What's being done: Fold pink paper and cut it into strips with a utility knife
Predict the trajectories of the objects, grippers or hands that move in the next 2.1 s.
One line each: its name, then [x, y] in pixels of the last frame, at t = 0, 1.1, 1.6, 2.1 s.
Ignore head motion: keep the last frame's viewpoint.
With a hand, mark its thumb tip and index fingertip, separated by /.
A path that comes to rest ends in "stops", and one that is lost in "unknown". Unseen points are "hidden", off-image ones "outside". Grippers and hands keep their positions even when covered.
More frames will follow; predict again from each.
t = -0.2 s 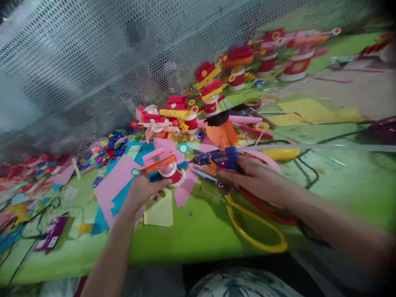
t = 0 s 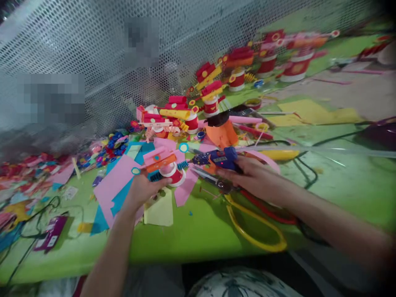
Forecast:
blue hot glue gun: [222, 159] [220, 160] [225, 163] [263, 153]
right hand: [213, 169]/[228, 176] [213, 170]/[225, 176] [216, 173]/[228, 177] [250, 169]/[242, 161]

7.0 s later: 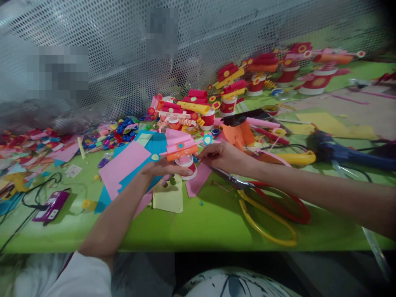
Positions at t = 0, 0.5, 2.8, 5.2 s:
left hand: [194, 172]/[193, 162] [193, 172]/[189, 160] [185, 178]/[185, 171] [162, 164]/[169, 139]
right hand: [203, 160]/[197, 161] [203, 160]/[198, 161] [209, 164]/[203, 151] [262, 245]/[254, 244]

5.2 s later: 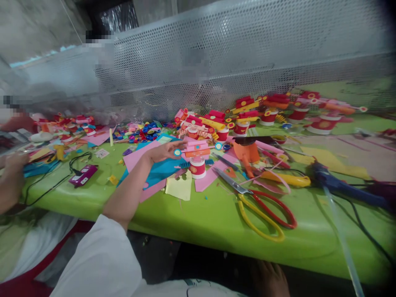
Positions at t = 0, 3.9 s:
red paper cup figure with pink hat and blue arms: [197, 160] [228, 158]
left hand: [181, 159]/[188, 143] [231, 176]/[236, 157]
right hand: [255, 265]/[247, 263] [283, 197]/[276, 184]

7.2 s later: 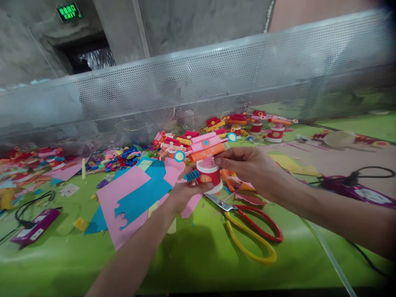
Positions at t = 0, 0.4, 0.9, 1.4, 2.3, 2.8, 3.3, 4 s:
red paper cup figure with pink hat and blue arms: [208, 164] [205, 163] [197, 158] [191, 157] [202, 160] [204, 158] [205, 159] [209, 159]
left hand: [215, 184]/[206, 163] [213, 181]/[206, 166] [203, 173]/[200, 165] [196, 169]/[193, 163] [205, 175]/[201, 170] [210, 178]/[209, 173] [210, 178]/[207, 173] [214, 180]/[205, 163]
right hand: [213, 159]/[215, 164] [219, 164]/[224, 172] [224, 217]/[242, 229] [269, 293]/[249, 263] [223, 185]/[219, 174] [209, 182]/[203, 172] [210, 183]/[204, 175] [215, 183]/[210, 175]

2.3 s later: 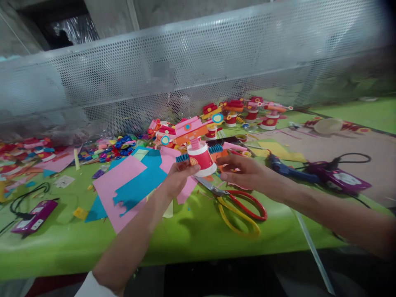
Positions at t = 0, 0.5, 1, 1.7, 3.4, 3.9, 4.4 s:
red paper cup figure with pink hat and blue arms: [198, 150] [199, 145] [199, 147] [198, 148] hidden hidden [310, 115]
left hand: [200, 165]/[197, 159] [206, 168]/[204, 162] [206, 167]/[203, 162] [209, 169]/[201, 152] [204, 172]/[198, 157] [189, 158]/[179, 150] [190, 157]/[179, 149]
right hand: [218, 174]/[214, 163] [205, 171]/[199, 161] [205, 172]/[200, 164] [210, 172]/[205, 164] unknown

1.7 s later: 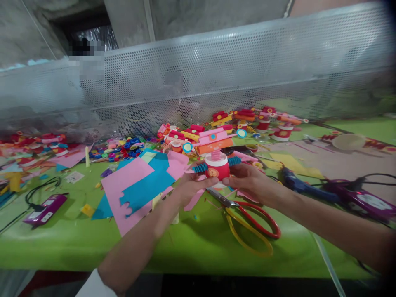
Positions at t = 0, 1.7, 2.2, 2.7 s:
red paper cup figure with pink hat and blue arms: [216, 157] hidden hidden [332, 130]
left hand: [220, 178]/[212, 159] [213, 180]/[207, 164] [198, 164]/[188, 155] [200, 163]/[188, 154]

